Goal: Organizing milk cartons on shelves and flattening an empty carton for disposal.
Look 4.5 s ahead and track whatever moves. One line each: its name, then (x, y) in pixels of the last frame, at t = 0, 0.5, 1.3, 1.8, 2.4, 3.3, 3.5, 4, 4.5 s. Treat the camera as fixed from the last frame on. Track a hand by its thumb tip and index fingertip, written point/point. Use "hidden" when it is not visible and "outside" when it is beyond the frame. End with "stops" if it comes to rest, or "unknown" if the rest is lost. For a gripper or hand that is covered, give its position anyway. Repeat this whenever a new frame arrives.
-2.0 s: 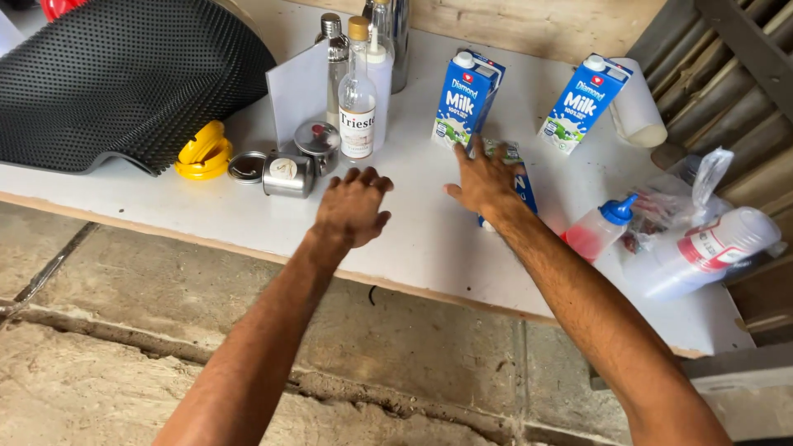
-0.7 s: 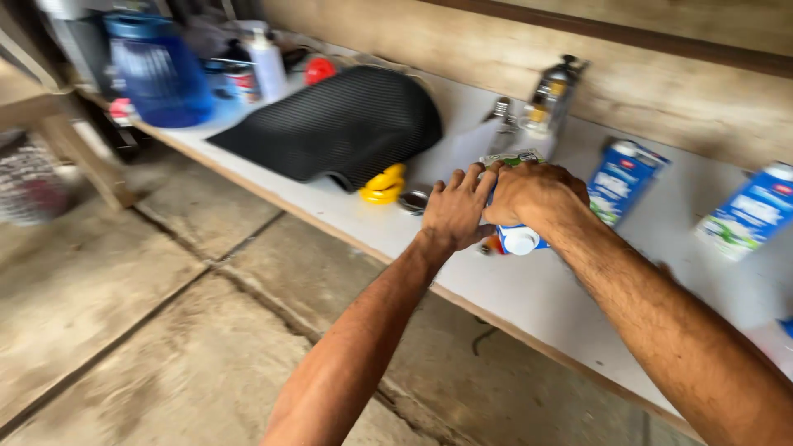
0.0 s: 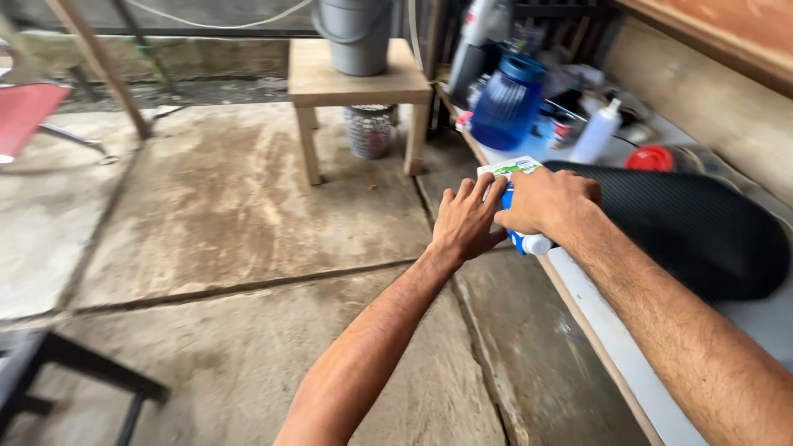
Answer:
blue Diamond milk carton: (515, 204) outside hidden hidden hidden hidden hidden hidden hidden
left hand: (499, 230)/(501, 178) (385, 65)/outside outside unknown
right hand: (510, 208)/(522, 182) outside unknown

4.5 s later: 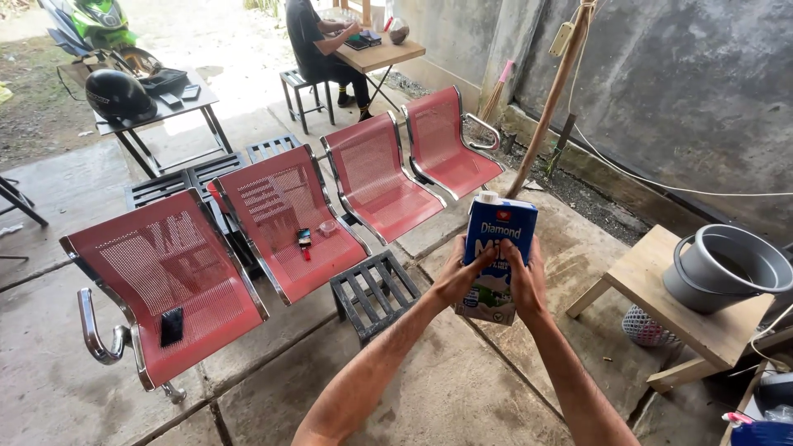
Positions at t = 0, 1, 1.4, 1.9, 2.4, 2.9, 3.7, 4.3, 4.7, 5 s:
blue Diamond milk carton: (494, 258) (454, 245) (455, 243) (451, 247) (448, 253) (451, 251) (452, 253) (446, 253) (448, 249) (452, 245)
left hand: (502, 245)/(487, 241) (452, 236)/(434, 229) (450, 254)/(425, 239) (446, 249)/(423, 243) (432, 254)/(425, 235) (452, 260)/(443, 244) (456, 263)/(435, 260) (442, 257)/(447, 261) (445, 256)/(454, 255) (457, 268)/(440, 268)
right hand: (507, 239)/(513, 226) (476, 245)/(482, 248) (482, 245)/(484, 249) (478, 250)/(479, 257) (483, 247)/(479, 257) (473, 247)/(481, 245) (460, 260)/(466, 266) (453, 256)/(462, 257) stops

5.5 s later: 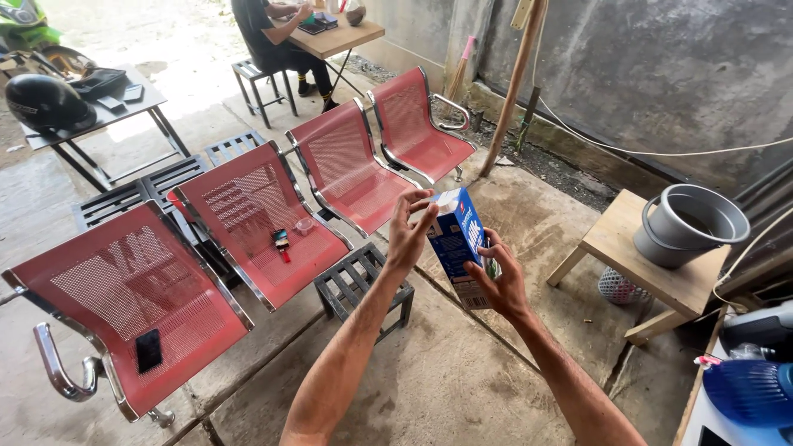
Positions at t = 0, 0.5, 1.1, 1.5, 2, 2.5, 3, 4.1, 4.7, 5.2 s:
blue Diamond milk carton: (463, 248) (463, 249) (440, 245) (438, 235) (462, 231) (442, 226) (440, 242) (433, 250) (432, 252) (489, 267)
left hand: (436, 206)/(428, 195) (436, 204)/(452, 197) (413, 204)/(425, 196) (448, 240)/(422, 222) (464, 242)/(451, 232) (456, 233)/(428, 213) (438, 265)/(425, 228) (425, 278)/(420, 235) (426, 277)/(420, 235) (480, 291)/(481, 251)
right hand: (462, 263)/(475, 254) (462, 266)/(477, 255) (440, 260)/(454, 250) (443, 245)/(452, 240) (468, 239)/(479, 237) (460, 250)/(451, 240) (479, 221)/(472, 196) (462, 231)/(476, 243) (456, 229)/(472, 240) (516, 251)/(534, 266)

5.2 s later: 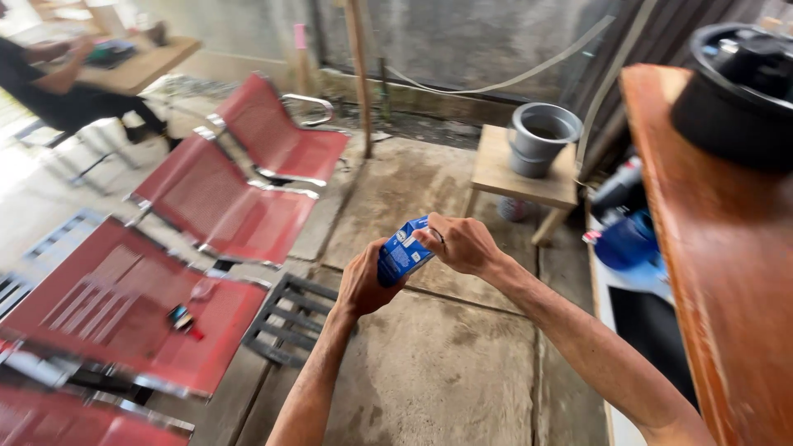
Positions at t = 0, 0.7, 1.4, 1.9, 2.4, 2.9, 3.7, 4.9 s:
blue Diamond milk carton: (403, 254) (674, 331) outside outside outside outside outside outside
left hand: (405, 279)/(390, 242) (668, 368)/(651, 315) outside outside outside/(760, 432) outside outside outside
right hand: (419, 231)/(441, 236) (693, 305)/(717, 320) outside outside outside outside outside outside

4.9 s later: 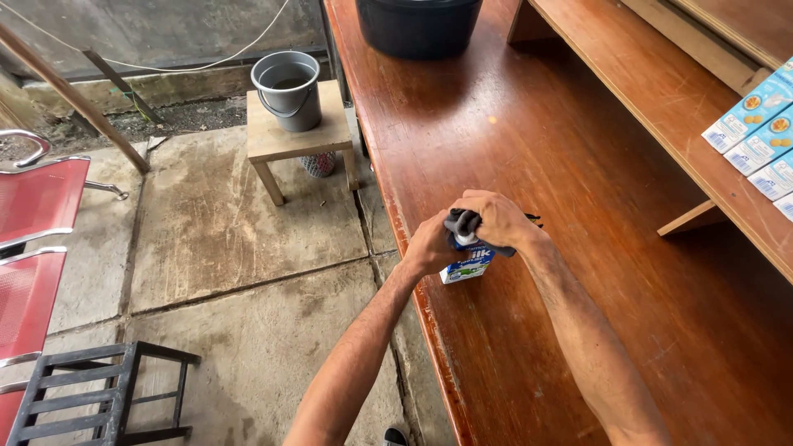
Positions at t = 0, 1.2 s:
dark grey and yellow cloth: (480, 230) (492, 248)
right hand: (468, 224)/(453, 213) (482, 233)/(481, 225)

